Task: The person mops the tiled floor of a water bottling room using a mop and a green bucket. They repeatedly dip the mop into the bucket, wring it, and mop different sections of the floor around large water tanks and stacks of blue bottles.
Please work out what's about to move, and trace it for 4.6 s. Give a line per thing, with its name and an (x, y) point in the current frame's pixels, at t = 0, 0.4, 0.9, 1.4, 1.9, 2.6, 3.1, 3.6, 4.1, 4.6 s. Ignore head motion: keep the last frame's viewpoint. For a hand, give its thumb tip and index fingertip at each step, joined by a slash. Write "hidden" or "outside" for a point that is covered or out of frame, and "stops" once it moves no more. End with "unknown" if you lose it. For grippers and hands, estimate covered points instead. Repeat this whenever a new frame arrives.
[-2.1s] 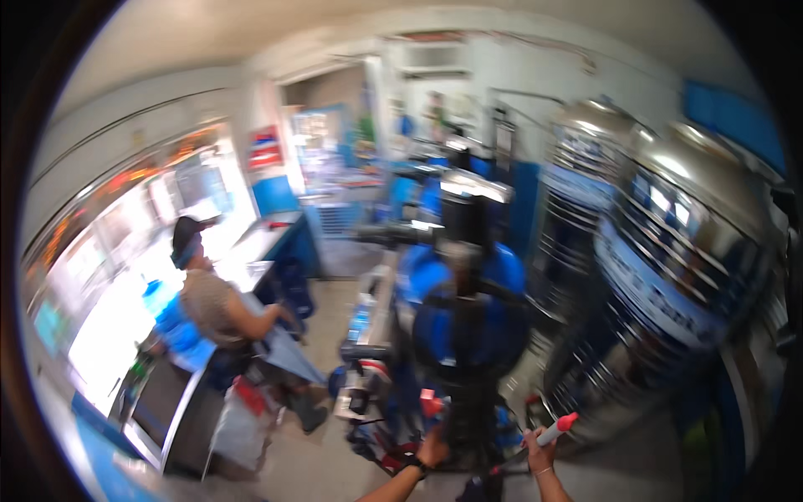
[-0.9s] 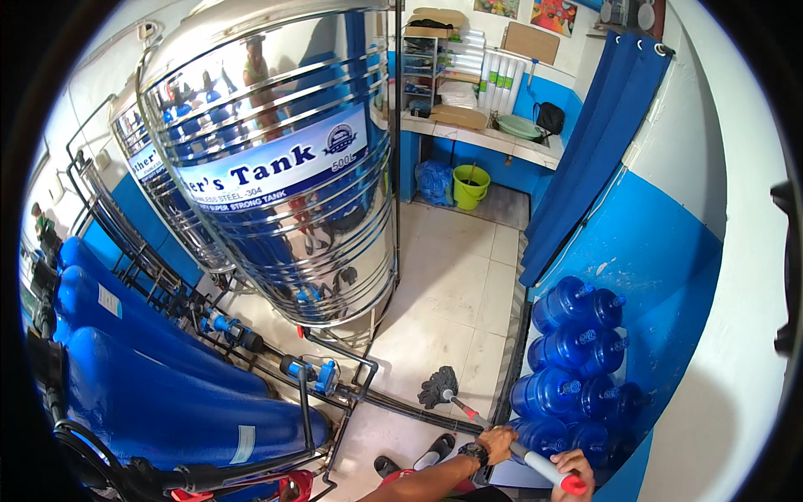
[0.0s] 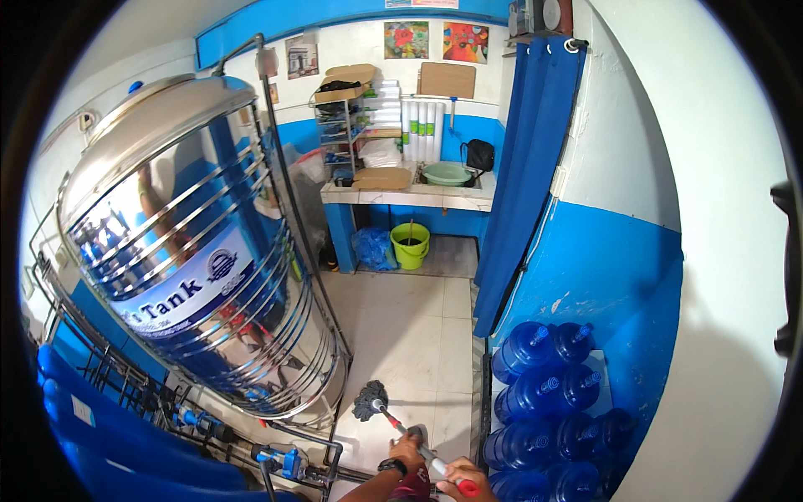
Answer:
gray mop with red grips: (404, 432) (399, 362) (426, 305) (422, 292) (388, 249) (375, 132) (446, 71) (453, 93) (458, 114) (455, 107)
left hand: (427, 454)/(422, 439) (422, 394)/(424, 381) (463, 334)/(463, 328) (456, 315)/(449, 314) (398, 276)/(393, 268) (371, 69)/(373, 74) (422, 89)/(419, 85) (459, 140)/(452, 139) (460, 127)/(459, 130) (457, 118)/(457, 120)
right hand: (438, 485)/(450, 482) (455, 366)/(469, 373) (502, 293)/(504, 291) (472, 269)/(474, 272) (411, 232)/(409, 228) (392, 194)/(392, 187) (436, 79)/(440, 81) (440, 93)/(445, 92) (454, 105)/(454, 103) (447, 99)/(454, 97)

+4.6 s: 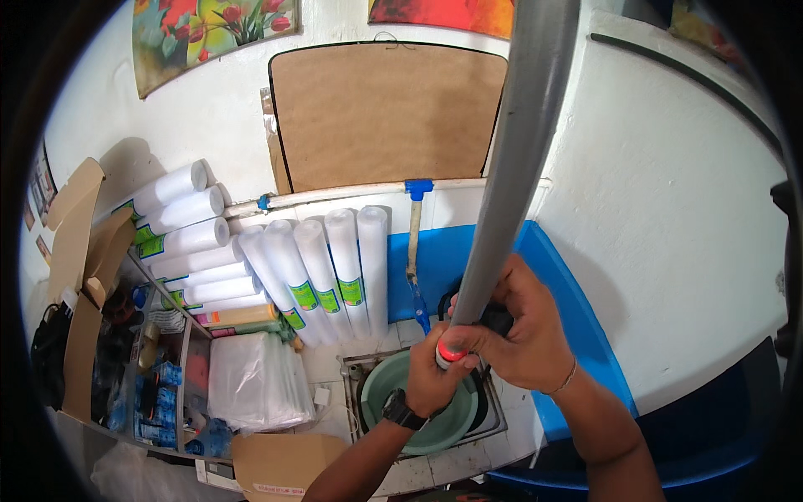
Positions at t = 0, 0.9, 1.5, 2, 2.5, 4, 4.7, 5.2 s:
gray mop with red grips: (467, 314) (506, 277) (514, 310) (512, 319) (510, 308) (535, 329) (490, 324) (531, 345)
left hand: (474, 356)/(462, 333) (488, 353)/(487, 349) (499, 373)/(498, 370) (487, 366)/(484, 352) (491, 349)/(480, 338) (515, 380)/(506, 381) (488, 355)/(488, 334) (523, 377)/(537, 342)
right hand: (445, 334)/(468, 283) (482, 280)/(479, 305) (476, 346)/(500, 350) (474, 330)/(499, 338) (475, 277)/(476, 315) (478, 380)/(510, 369) (439, 337)/(468, 350) (476, 374)/(519, 367)

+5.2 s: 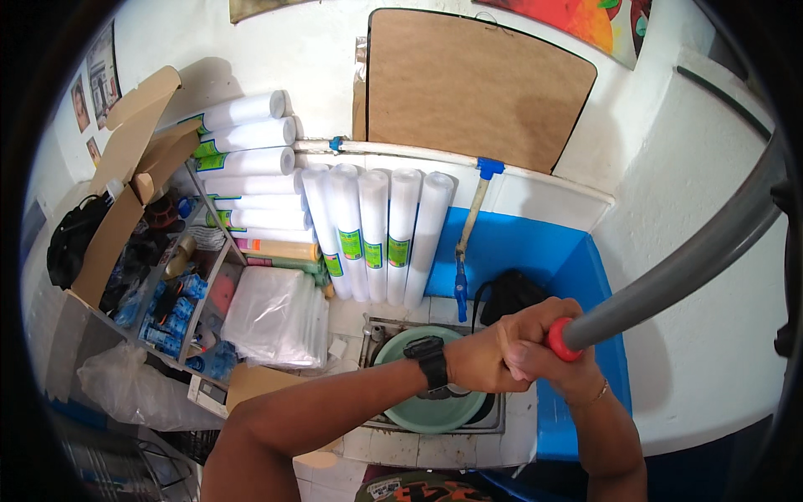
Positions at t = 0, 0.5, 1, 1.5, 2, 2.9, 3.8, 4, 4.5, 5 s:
gray mop with red grips: (565, 339) (530, 326) (533, 330) (522, 344) outside outside outside outside outside outside
left hand: (547, 372)/(569, 340) (515, 356)/(517, 331) (525, 355)/(517, 328) (511, 374)/(498, 346) outside outside outside outside outside outside
right hand: (507, 349)/(548, 357) (482, 326)/(503, 348) (485, 345)/(512, 362) (463, 377)/(494, 384) unknown

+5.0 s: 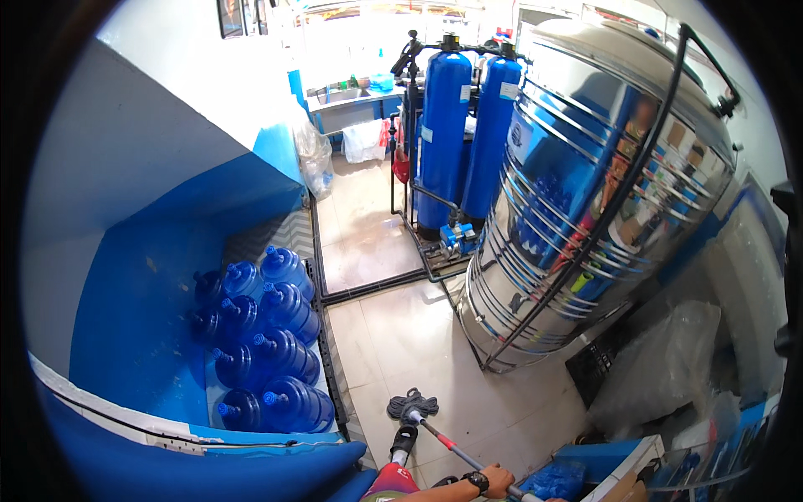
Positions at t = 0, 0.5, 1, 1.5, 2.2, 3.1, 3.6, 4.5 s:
gray mop with red grips: (454, 448) (389, 363) (352, 337) (438, 447) (439, 430) (419, 340) (456, 417) (418, 314)
left hand: (502, 491)/(504, 487) (437, 398)/(428, 397) (377, 379)/(378, 368) (509, 481)/(501, 471) (483, 481)/(476, 476) (447, 405)/(453, 398) (468, 497)/(473, 492) (408, 363)/(416, 346)
right hand: (552, 501)/outside (450, 413)/(445, 416) (375, 396)/(378, 397) (545, 491)/(543, 493) (525, 499)/(521, 501) (472, 416)/(471, 414) outside (405, 371)/(410, 370)

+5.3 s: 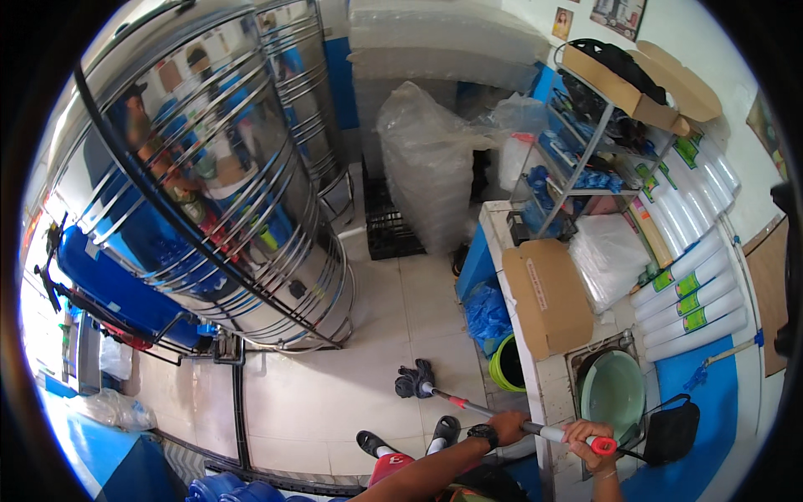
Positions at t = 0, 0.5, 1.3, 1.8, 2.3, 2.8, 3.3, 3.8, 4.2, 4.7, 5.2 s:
gray mop with red grips: (470, 405) (484, 414) (315, 389) (235, 377) (299, 388) (391, 353) (558, 407) (764, 322) hidden (739, 386) (742, 388)
left hand: (524, 430)/(528, 423) (550, 457)/(559, 449) (386, 412)/(393, 398) (284, 393)/(272, 381) (333, 404)/(334, 399) (415, 341)/(405, 354) unknown
right hand: (569, 444)/(575, 447) (631, 464)/(625, 472) (363, 420)/(371, 423) (266, 399)/(271, 398) (322, 424)/(327, 419) (456, 454)/(465, 444) (483, 391)/(497, 371) unknown

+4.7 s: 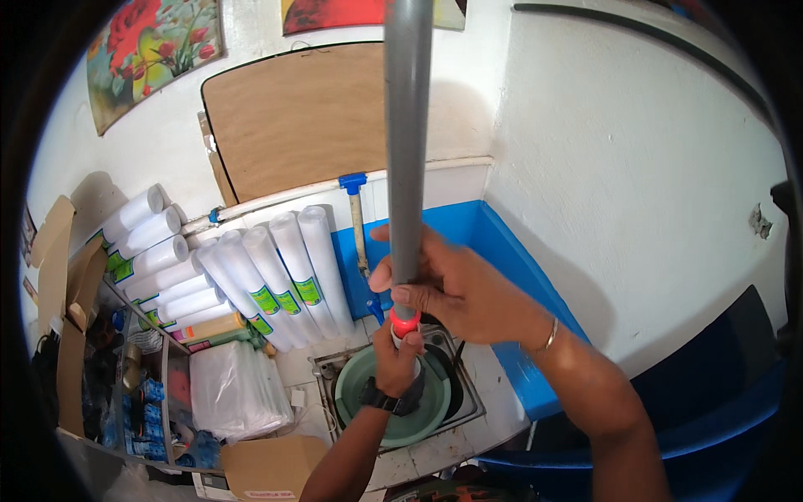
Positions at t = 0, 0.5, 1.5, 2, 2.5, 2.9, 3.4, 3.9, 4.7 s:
gray mop with red grips: (404, 301) (411, 295) (428, 271) (435, 271) (459, 301) (416, 285) (451, 271) (437, 300) (429, 262)
left hand: (413, 334)/(420, 322) (427, 342)/(420, 322) (444, 308)/(440, 302) (441, 315)/(431, 307) (456, 341)/(458, 317) (429, 321)/(415, 313) (454, 337)/(453, 324) (440, 337)/(431, 330) (440, 324)/(431, 279)
right hand: (400, 305)/(385, 249) (373, 314)/(394, 257) (375, 238)/(389, 266) (390, 244)/(412, 270) (413, 348)/(449, 335) (361, 277)/(381, 293) (387, 286)/(428, 307) (382, 299)/(407, 313) (367, 283)/(409, 301)

